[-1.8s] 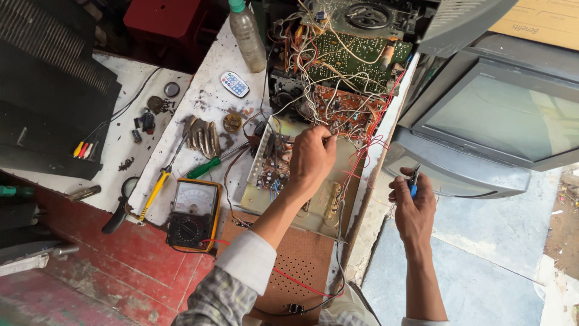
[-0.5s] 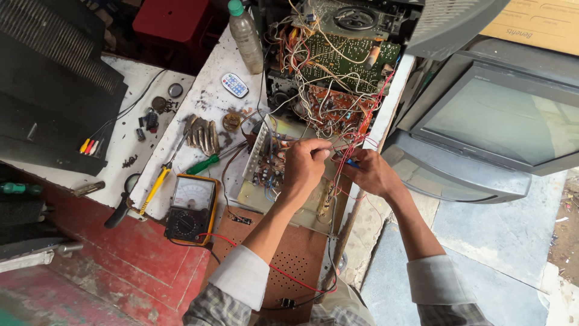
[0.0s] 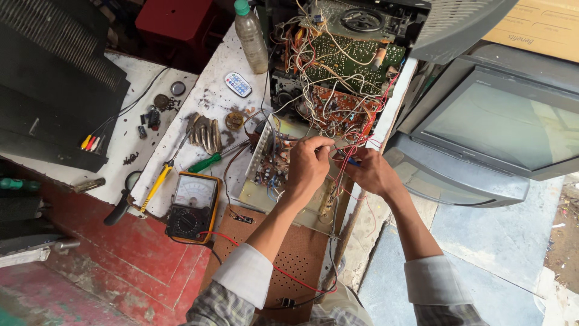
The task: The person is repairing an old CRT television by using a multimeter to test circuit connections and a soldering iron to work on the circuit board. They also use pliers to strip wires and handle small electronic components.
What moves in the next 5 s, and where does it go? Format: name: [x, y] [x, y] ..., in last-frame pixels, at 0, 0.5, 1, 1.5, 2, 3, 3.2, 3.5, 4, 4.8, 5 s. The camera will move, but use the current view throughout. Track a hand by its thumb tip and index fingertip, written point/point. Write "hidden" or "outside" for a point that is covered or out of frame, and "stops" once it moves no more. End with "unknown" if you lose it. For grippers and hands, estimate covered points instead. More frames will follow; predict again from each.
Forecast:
blue-handled cutting pliers: [349, 160] [348, 163] [348, 163] [414, 184] [378, 261] [250, 245] [241, 263] [200, 195] [202, 189] stops
thin red wire: [359, 143] [359, 143] [359, 142] [366, 133] [366, 133] [366, 133] [366, 133] [366, 133] [366, 133] [382, 134] [379, 136]
left hand: [328, 146]/[331, 141] [329, 148]/[324, 138] [328, 148]/[324, 138] [315, 159]/[318, 153] [220, 223]/[224, 213] [118, 116]/[117, 106] [101, 108]/[95, 94] [114, 142]/[117, 137] [145, 163]/[150, 156] [310, 153]/[316, 146] [314, 152]/[321, 145]
right hand: [340, 164]/[341, 161] [336, 165]/[344, 167] [335, 166]/[342, 170] [397, 182]/[395, 179] [340, 278]/[333, 265] [202, 238]/[208, 231] [198, 257]/[209, 242] [167, 200]/[178, 180] [272, 195]/[275, 192] [379, 145]/[385, 138] [374, 142]/[382, 131]

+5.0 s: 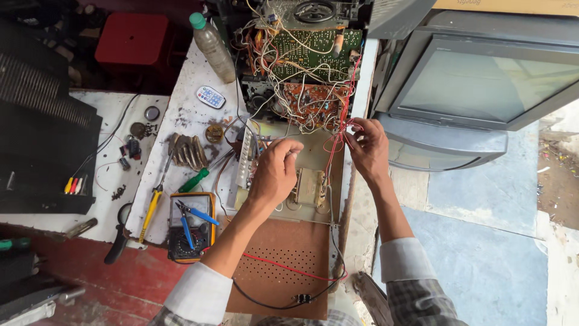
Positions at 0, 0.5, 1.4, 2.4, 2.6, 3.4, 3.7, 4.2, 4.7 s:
blue-handled cutting pliers: [190, 218] [190, 218] [190, 218] [390, 229] [399, 219] [371, 156] [371, 155] [369, 152] [400, 168]
left hand: [292, 154]/[298, 146] [323, 130]/[331, 118] [136, 242]/[131, 237] [347, 145]/[347, 147] [350, 140]/[350, 143] [369, 137]/[371, 137] [369, 138]/[371, 136] [370, 138]/[374, 137] [369, 131]/[373, 130]
right hand: [346, 133]/[352, 122] [349, 129]/[352, 124] [330, 197]/[335, 189] [394, 225]/[388, 217] [404, 211]/[398, 205] [364, 150]/[360, 153] [365, 148]/[359, 153] [366, 146]/[358, 148] [395, 162]/[391, 165]

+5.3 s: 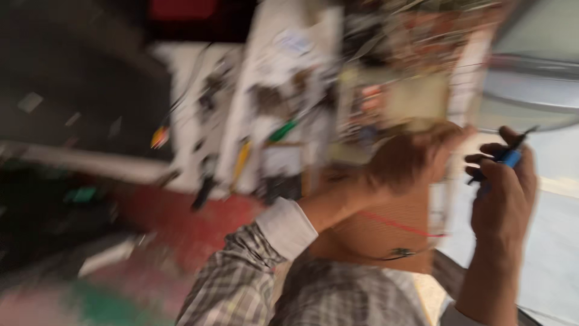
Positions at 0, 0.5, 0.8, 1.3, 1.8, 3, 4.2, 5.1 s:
blue-handled cutting pliers: [509, 157] [279, 167] [271, 172] [279, 169] stops
small round tin of soldering flux: [298, 81] [298, 81] [298, 81] [307, 93] [319, 109] [514, 125] [511, 120] [295, 163]
thin red wire: [474, 82] [479, 80] [482, 80] [482, 80] [482, 80] [478, 75] [486, 78] [495, 72]
left hand: [435, 153]/[461, 133] [198, 220]/[197, 208] [240, 150]/[238, 140] [317, 70]/[310, 75] [328, 125]/[321, 106] [500, 94]/[501, 94] [525, 99]/[509, 103] [302, 175]/[285, 142]
right hand: [490, 169]/[498, 140] [259, 179]/[268, 150] [256, 192]/[268, 169] [423, 272]/[446, 267] [377, 208]/[416, 181] [502, 133]/[534, 119] [499, 129]/[532, 119] [294, 174]/[309, 153]

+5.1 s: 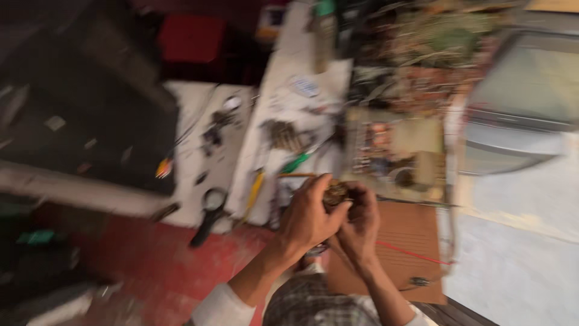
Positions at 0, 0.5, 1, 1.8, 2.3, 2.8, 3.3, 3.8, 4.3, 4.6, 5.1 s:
yellow soldering iron: [259, 178] [259, 178] [259, 178] [341, 224] [516, 317] [492, 298] [518, 276] [573, 273] [569, 269] [578, 274] [578, 277]
small round tin of soldering flux: [337, 192] [320, 116] stops
thin white wire: hidden hidden hidden hidden hidden hidden [411, 108] [433, 110] [421, 116] [417, 113] [424, 111]
left hand: [348, 202]/[329, 173] [321, 126]/[315, 112] [264, 150]/[254, 149] [329, 276]/[323, 264] [458, 115]/[477, 112] [471, 125]/[475, 126] [438, 123]/[439, 128] [455, 120]/[453, 128] [443, 131]/[444, 137] [436, 128]/[435, 132] [442, 125]/[441, 117]
right hand: [333, 203]/[347, 184] [332, 218]/[339, 206] [358, 222]/[361, 216] [326, 262]/[330, 241] outside outside/[468, 325] [522, 300]/[510, 306] outside/[544, 309] [574, 303]/[543, 306] outside/[565, 317] outside

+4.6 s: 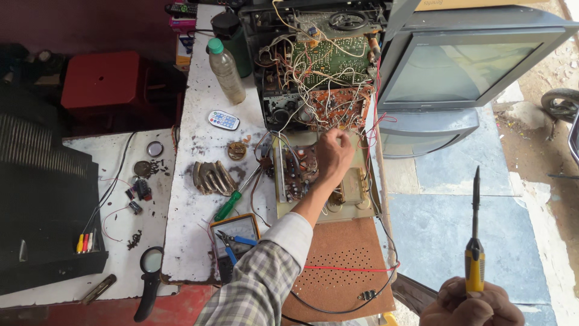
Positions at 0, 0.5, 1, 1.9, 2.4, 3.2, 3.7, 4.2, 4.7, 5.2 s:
yellow soldering iron: [474, 250] [480, 250] [489, 250] [426, 195] [380, 166] [358, 143] stops
left hand: [343, 135]/[344, 138] [346, 132]/[344, 124] [341, 129]/[339, 127] [337, 125]/[334, 127] [336, 123]/[334, 126] [334, 122]/[338, 131] [334, 122]/[338, 131] [335, 123]/[338, 129] [336, 122]/[338, 129] [336, 122]/[336, 124]
right hand: [478, 292]/[471, 296] [491, 290]/[482, 301] [499, 292]/[488, 300] [443, 210]/[438, 200] [388, 167]/[384, 166] [358, 138]/[357, 138] [358, 137]/[355, 139] [360, 135]/[355, 144] stops

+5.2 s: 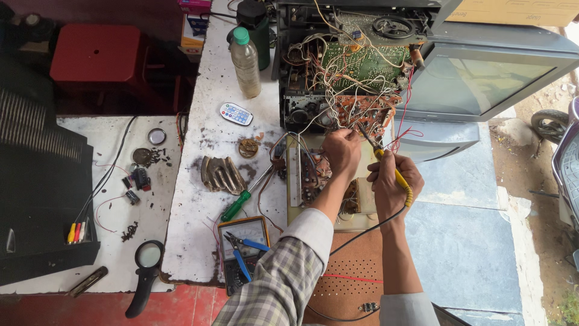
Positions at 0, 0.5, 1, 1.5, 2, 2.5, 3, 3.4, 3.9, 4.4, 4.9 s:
yellow soldering iron: [380, 153] [382, 155] [380, 154] [381, 155] [381, 155] [383, 158] [393, 171] [412, 189] [459, 225] [496, 245] [494, 243]
left hand: [356, 130]/[355, 131] [356, 130]/[354, 134] [356, 129]/[354, 131] [356, 129]/[354, 131] [357, 129]/[355, 131] [356, 130]/[358, 140] [355, 130]/[354, 132] [355, 131]/[355, 133] [371, 130]/[368, 129] [387, 111]/[391, 91] [386, 111]/[389, 93]
right hand: [390, 151]/[381, 158] [392, 154]/[384, 161] [390, 153]/[383, 160] [392, 154]/[383, 160] [391, 154]/[384, 160] [393, 156]/[386, 163] [406, 168]/[398, 175] [429, 193]/[417, 193] [479, 240]/[467, 234] [517, 264]/[505, 255] [515, 259]/[500, 250]

